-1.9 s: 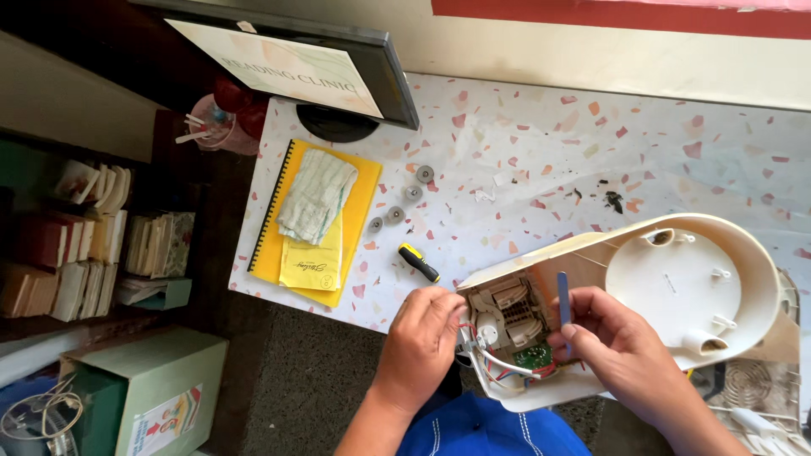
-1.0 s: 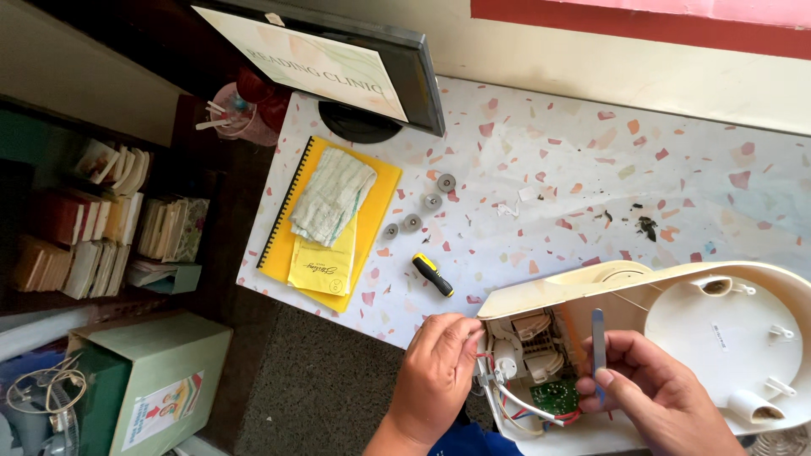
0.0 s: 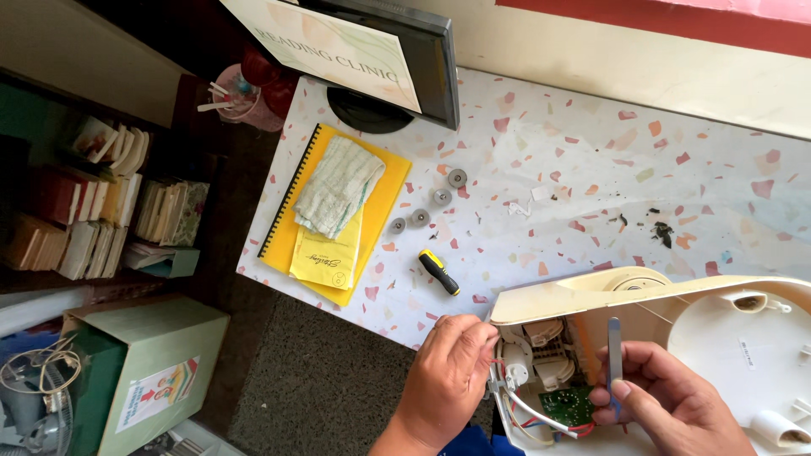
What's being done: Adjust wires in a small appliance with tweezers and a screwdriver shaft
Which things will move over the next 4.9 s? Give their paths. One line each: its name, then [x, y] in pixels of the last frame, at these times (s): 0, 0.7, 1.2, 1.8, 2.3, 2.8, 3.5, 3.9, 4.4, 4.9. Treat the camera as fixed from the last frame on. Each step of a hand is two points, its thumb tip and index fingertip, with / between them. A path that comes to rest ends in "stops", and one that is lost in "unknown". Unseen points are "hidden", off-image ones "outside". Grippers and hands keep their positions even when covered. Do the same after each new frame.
blue-grey metal tweezers: [616, 362] [615, 360] [607, 363] [554, 327] [547, 323] [540, 319] [547, 318] hidden hidden hidden
right hand: [618, 384]/[600, 360] [618, 382]/[600, 359] [585, 374]/[585, 357] [543, 336]/[539, 321] [530, 321]/[527, 313] [534, 324]/[525, 312] [540, 321]/[539, 314] [532, 323]/[527, 321] [534, 325]/[526, 323] [535, 328]/[531, 332]

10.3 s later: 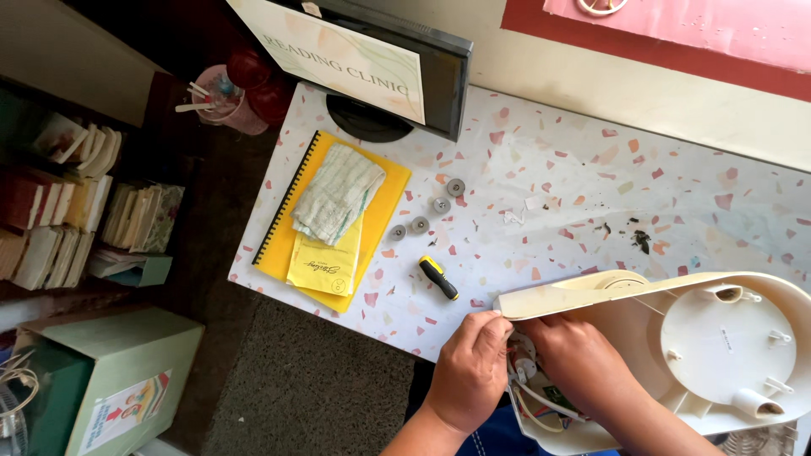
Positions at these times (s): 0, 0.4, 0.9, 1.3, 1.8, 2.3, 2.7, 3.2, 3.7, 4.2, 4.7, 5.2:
cream plastic appliance housing: [661, 362] [664, 362] [663, 362] [664, 360] [665, 361] [664, 365] [663, 364] [657, 358] [653, 349] [652, 348] [652, 350] [647, 346]
silver screwdriver shaft: hidden hidden hidden hidden hidden hidden hidden [392, 330] [405, 326] [417, 323] [422, 320] [423, 332]
left hand: [504, 332]/[509, 321] [505, 334]/[510, 323] [505, 334]/[510, 324] [502, 334]/[509, 323] [504, 332]/[510, 323] [505, 336]/[511, 325] [503, 342]/[500, 329] [372, 335]/[374, 332] [387, 327]/[389, 325] [399, 324]/[401, 323] [407, 323]/[410, 321] [406, 334]/[409, 332]
right hand: [541, 345]/[522, 325] [544, 349]/[519, 321] [550, 347]/[533, 330] [541, 339]/[531, 328] [539, 339]/[522, 321] [535, 348]/[519, 332] [533, 347]/[521, 335] [542, 345]/[531, 340] [540, 342]/[537, 343] [546, 338]/[529, 329] [538, 344]/[539, 351] [535, 338]/[534, 337]

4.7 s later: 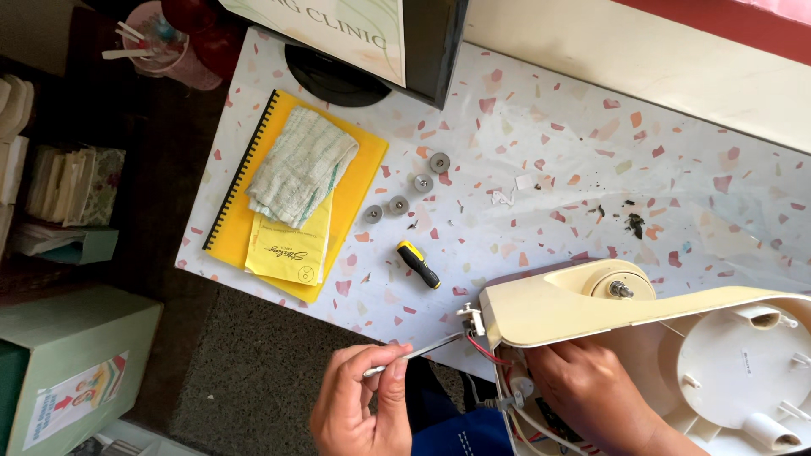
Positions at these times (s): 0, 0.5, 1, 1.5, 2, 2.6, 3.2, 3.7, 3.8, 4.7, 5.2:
cream plastic appliance housing: [668, 367] [665, 365] [666, 365] [664, 358] [657, 352] [662, 362] stops
silver screwdriver shaft: [413, 353] [413, 365] [416, 374] [398, 372] [397, 363] [396, 362] [420, 352] hidden hidden hidden hidden
left hand: [394, 359]/[398, 355] [392, 369]/[396, 364] [391, 377]/[394, 373] [362, 373]/[368, 370] [363, 362]/[369, 359] [364, 360]/[369, 359] [437, 355]/[435, 341] [505, 358]/[486, 310] stops
right hand: [538, 353]/[539, 361] [536, 350]/[535, 349] [562, 350]/[556, 345] [548, 348]/[554, 341] [550, 353]/[547, 355] [543, 355]/[534, 350] [546, 357]/[536, 366] [538, 361]/[530, 363] [539, 360]/[528, 359] [535, 361]/[529, 367] [542, 363]/[529, 364]

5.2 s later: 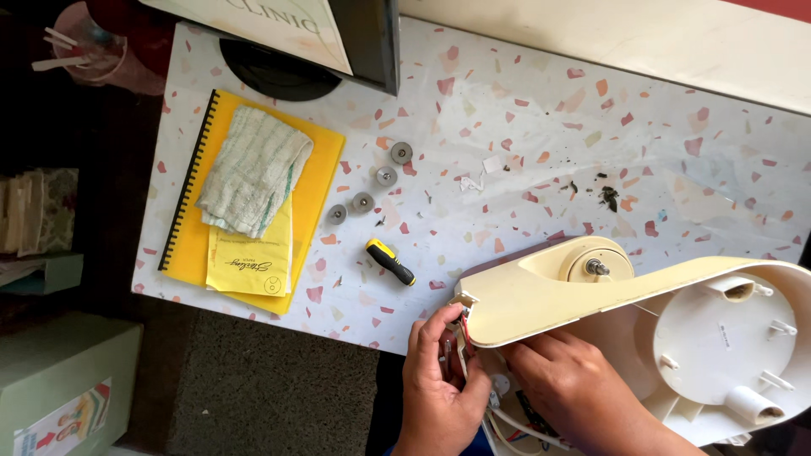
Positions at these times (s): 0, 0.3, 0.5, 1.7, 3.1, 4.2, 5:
cream plastic appliance housing: [642, 346] [652, 346] [658, 349] [663, 363] [681, 373] stops
blue-grey metal tweezers: hidden hidden hidden hidden outside outside [577, 384]
silver screwdriver shaft: hidden hidden hidden [447, 363] outside [650, 455] [531, 400]
left hand: [479, 356]/[460, 309] [480, 357]/[463, 305] [489, 360]/[470, 306] [482, 363]/[471, 313] outside/[550, 422] outside [546, 404]/[545, 393]
right hand: [521, 357]/[507, 359] [520, 358]/[522, 364] [521, 352]/[497, 338] [543, 362]/[503, 343] [593, 402]/[565, 386] outside/[650, 409] [607, 392]/[591, 379]

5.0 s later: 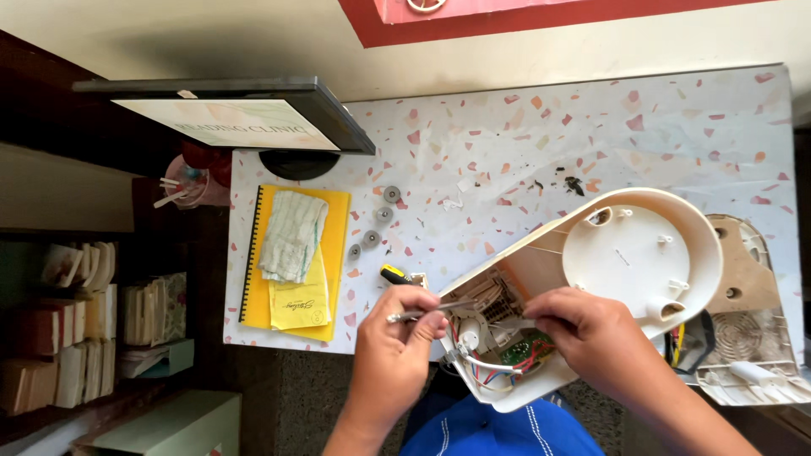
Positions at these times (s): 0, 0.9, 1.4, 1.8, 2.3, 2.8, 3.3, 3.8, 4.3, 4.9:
blue-grey metal tweezers: [517, 323] [519, 325] [517, 323] [516, 322] [516, 321] [516, 322] [514, 319] [502, 321] [503, 322] [495, 320]
silver screwdriver shaft: [428, 310] [436, 333] [433, 325] [439, 322] [440, 322] [442, 320] [447, 343] [447, 355] stops
left hand: [438, 311]/[439, 305] [424, 329]/[448, 310] [438, 317]/[452, 307] [451, 312]/[454, 304] [451, 311]/[455, 303] [447, 312]/[454, 301] [444, 329]/[458, 318] [444, 339]/[458, 328] stops
right hand: [542, 325]/[527, 316] [536, 328]/[531, 328] [533, 325]/[527, 323] [534, 324]/[528, 323] [532, 324]/[527, 321] [532, 322]/[525, 319] [532, 327]/[536, 325] [526, 321]/[517, 323] [531, 323]/[531, 328] [517, 319]/[503, 318]

